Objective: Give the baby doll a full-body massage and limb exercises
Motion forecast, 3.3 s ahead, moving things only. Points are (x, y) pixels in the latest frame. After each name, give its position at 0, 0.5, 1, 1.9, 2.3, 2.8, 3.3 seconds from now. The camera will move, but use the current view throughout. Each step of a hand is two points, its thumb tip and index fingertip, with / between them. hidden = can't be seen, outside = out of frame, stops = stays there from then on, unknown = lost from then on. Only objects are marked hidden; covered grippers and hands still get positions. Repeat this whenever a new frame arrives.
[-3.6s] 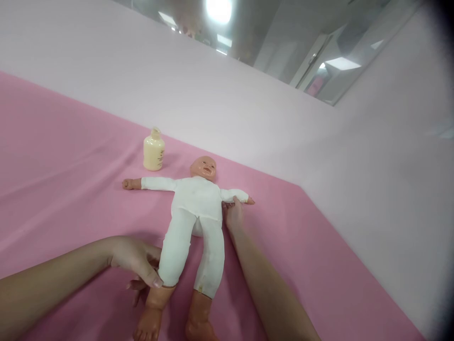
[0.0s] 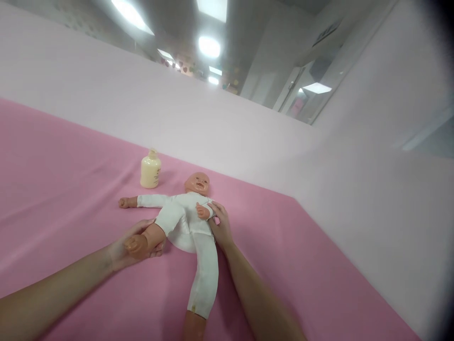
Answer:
left hand: (158, 221)/(157, 232) (150, 244)/(164, 262) (142, 313)/(157, 302) (151, 233)/(166, 249) (160, 233)/(166, 245) (159, 262)/(176, 269) (170, 264)/(175, 269)
right hand: (209, 216)/(207, 204) (213, 210)/(214, 201) (230, 209)/(226, 207) (214, 211)/(215, 202) (207, 220)/(202, 207) (213, 212)/(213, 202) (236, 208)/(233, 206)

